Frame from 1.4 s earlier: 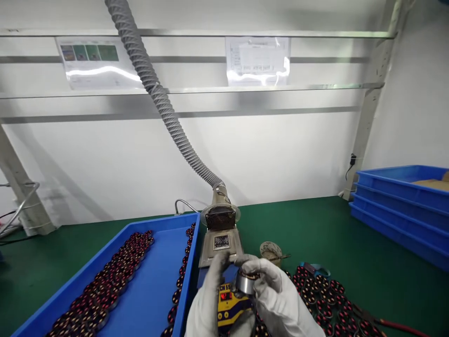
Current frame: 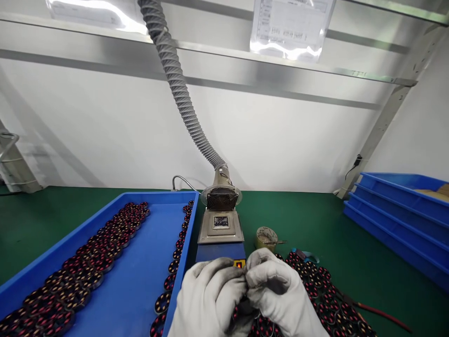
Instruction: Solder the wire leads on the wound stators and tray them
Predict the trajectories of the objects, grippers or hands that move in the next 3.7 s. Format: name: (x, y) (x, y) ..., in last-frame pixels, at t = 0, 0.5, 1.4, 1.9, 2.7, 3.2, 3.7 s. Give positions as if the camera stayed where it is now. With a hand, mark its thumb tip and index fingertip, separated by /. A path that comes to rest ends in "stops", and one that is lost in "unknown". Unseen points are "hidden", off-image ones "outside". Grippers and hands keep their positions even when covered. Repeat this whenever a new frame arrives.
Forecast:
wound stator with steel rim: (243, 295) (242, 280) (240, 279) (233, 281) (236, 284) (235, 282) (229, 295)
left hand: (238, 294)/(242, 283) (230, 290)/(239, 271) (224, 307)/(237, 254) (218, 267)/(217, 253) (236, 278)/(238, 278) (223, 281)/(230, 278) (225, 261)/(229, 257)
right hand: (241, 295)/(245, 292) (250, 292)/(245, 252) (244, 265)/(236, 265) (239, 263)/(226, 267) (248, 272)/(228, 270) (245, 277)/(233, 261) (236, 301)/(232, 290)

